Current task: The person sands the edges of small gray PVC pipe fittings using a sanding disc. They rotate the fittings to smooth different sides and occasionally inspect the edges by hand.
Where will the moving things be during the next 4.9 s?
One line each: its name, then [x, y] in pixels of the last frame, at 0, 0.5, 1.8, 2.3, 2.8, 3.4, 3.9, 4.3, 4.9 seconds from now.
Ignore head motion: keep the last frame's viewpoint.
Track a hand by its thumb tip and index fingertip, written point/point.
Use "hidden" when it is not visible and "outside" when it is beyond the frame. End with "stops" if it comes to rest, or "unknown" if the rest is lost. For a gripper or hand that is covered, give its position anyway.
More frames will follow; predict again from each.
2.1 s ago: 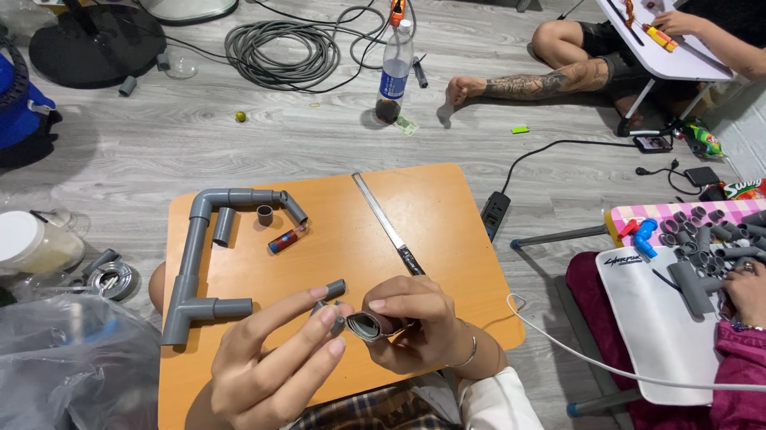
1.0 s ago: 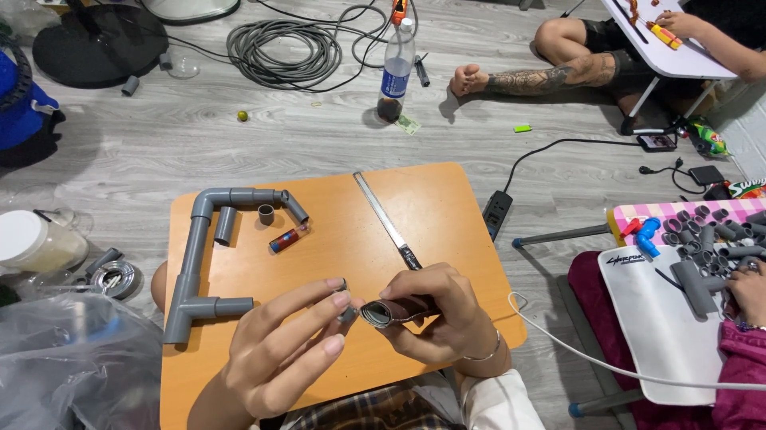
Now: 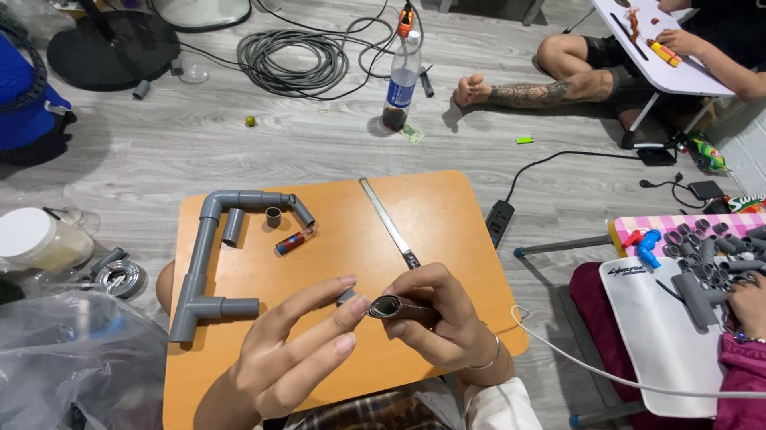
small gray PVC ring: hidden hidden hidden [368, 301] [351, 310] [349, 303] [366, 298] stops
left hand: [346, 338]/[343, 340] [345, 339]/[348, 331] [377, 311]/[385, 281] [366, 320]/[370, 285] [354, 331]/[347, 298] [356, 322]/[340, 298] [367, 314]/[360, 295] [361, 316]/[364, 300] [352, 319]/[364, 308]
right hand: [396, 323]/[399, 296] [401, 309]/[396, 288] [426, 329]/[414, 297] [410, 307]/[399, 295] [399, 305]/[388, 292] [410, 311]/[393, 291] [405, 305]/[398, 289] [405, 318]/[397, 293] [407, 320]/[395, 296]

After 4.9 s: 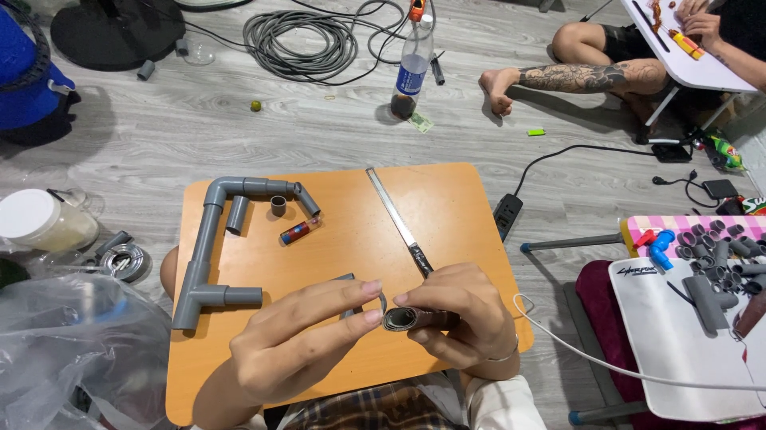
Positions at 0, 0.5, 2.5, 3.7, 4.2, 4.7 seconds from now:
small gray PVC ring: [378, 303] [379, 304] hidden hidden hidden [353, 308]
rolled brown sandpaper: [412, 318] [412, 316] hidden hidden hidden [396, 332]
right hand: [414, 325]/[403, 300] [415, 324]/[403, 299] [369, 329]/[351, 292] [384, 328]/[363, 303] [406, 334]/[381, 307] [396, 327]/[391, 315]

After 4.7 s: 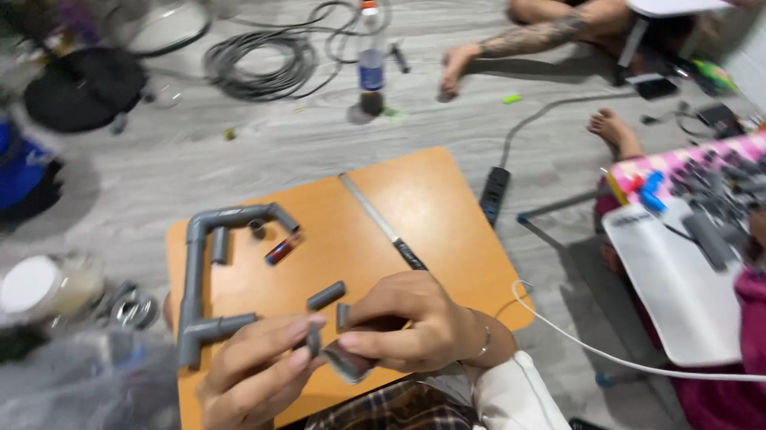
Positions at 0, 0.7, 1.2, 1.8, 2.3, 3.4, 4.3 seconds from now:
small gray PVC ring: [314, 340] [332, 326] [336, 328] [341, 330] [376, 350] [373, 333] [360, 337]
rolled brown sandpaper: [356, 357] [370, 337] [382, 335] [365, 343] [399, 369] [422, 329] [393, 335]
left hand: [329, 364]/[306, 351] [343, 342]/[323, 321] [339, 346]/[326, 326] [345, 351]/[331, 327] [371, 370]/[369, 343] [374, 353]/[364, 334] [361, 353]/[353, 336]
right hand: [356, 352]/[347, 342] [380, 324]/[364, 323] [387, 328]/[378, 317] [378, 334]/[356, 327] [420, 367]/[391, 349] [432, 344]/[421, 312] [407, 340]/[387, 321]

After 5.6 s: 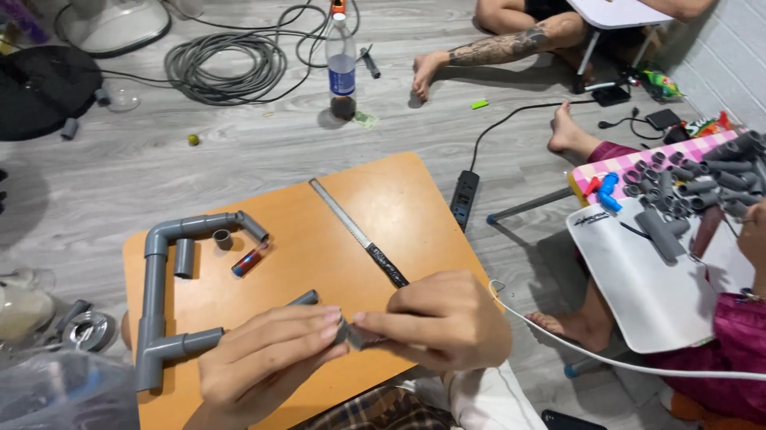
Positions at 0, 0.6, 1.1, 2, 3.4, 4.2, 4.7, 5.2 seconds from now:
small gray PVC ring: [339, 332] [351, 330] [351, 338] [328, 346] [328, 340] [322, 342] [324, 348] [332, 348]
rolled brown sandpaper: [366, 334] [393, 341] [377, 348] [357, 325] [359, 342] [369, 352] [359, 346] [359, 348]
left hand: [350, 350]/[333, 329] [354, 350]/[343, 329] [355, 352]/[343, 338] [335, 367]/[315, 345] [335, 358]/[320, 349] [322, 356]/[299, 337] [326, 366]/[305, 387] [325, 368]/[311, 364]
right hand: [381, 342]/[360, 318] [418, 338]/[385, 327] [389, 345]/[366, 333] [364, 319]/[347, 312] [364, 337]/[343, 328] [370, 353]/[363, 331] [367, 353]/[356, 330] [366, 350]/[353, 330]

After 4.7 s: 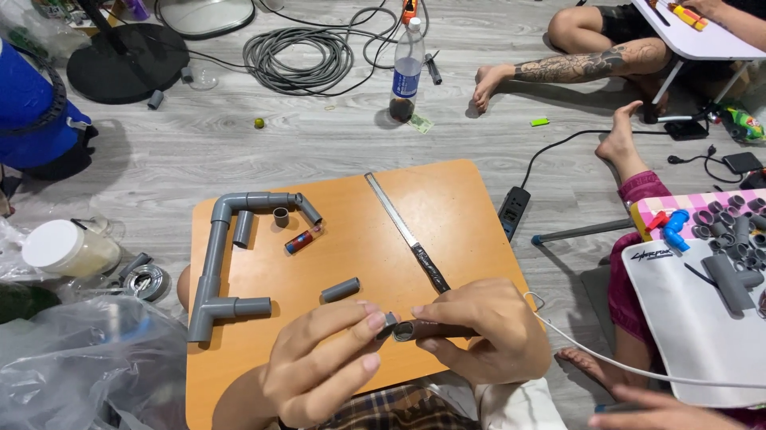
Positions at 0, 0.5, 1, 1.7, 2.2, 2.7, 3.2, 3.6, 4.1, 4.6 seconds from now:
small gray PVC ring: [387, 325] [395, 326] [392, 337] [388, 361] [383, 312] [371, 310] [364, 320] stops
rolled brown sandpaper: [419, 330] [420, 332] [425, 328] [421, 353] [434, 340] [412, 326] [409, 325] [407, 318] [395, 328] [396, 330]
left hand: [385, 343]/[369, 357] [384, 345]/[379, 336] [392, 347]/[390, 322] [383, 374]/[387, 346] [384, 334]/[381, 293] [373, 327]/[369, 292] [358, 338]/[356, 300] [356, 336]/[355, 301] [361, 344]/[354, 312] [360, 341]/[354, 309]
right hand: [425, 338]/[419, 314] [424, 336]/[418, 313] [430, 335]/[422, 311] [430, 358]/[411, 335] [433, 334]/[430, 319] [430, 317]/[401, 313] [422, 324]/[401, 312] [422, 329]/[399, 304] [406, 342]/[390, 311] [400, 360]/[395, 309]

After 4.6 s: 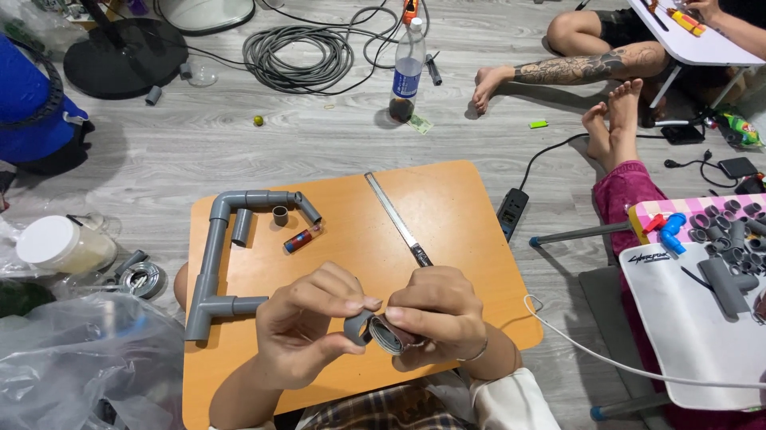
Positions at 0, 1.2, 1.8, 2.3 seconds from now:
small gray PVC ring: [359, 327] [378, 326] [372, 327] [374, 320]
rolled brown sandpaper: [394, 333] [412, 307] [395, 314] [403, 307]
left hand: [357, 345]/[351, 312] [368, 335]/[379, 307] [363, 326]/[382, 304] [364, 325]/[382, 305]
right hand: [398, 363]/[393, 312] [431, 325]/[401, 283] [413, 332]/[389, 290] [417, 324]/[395, 282]

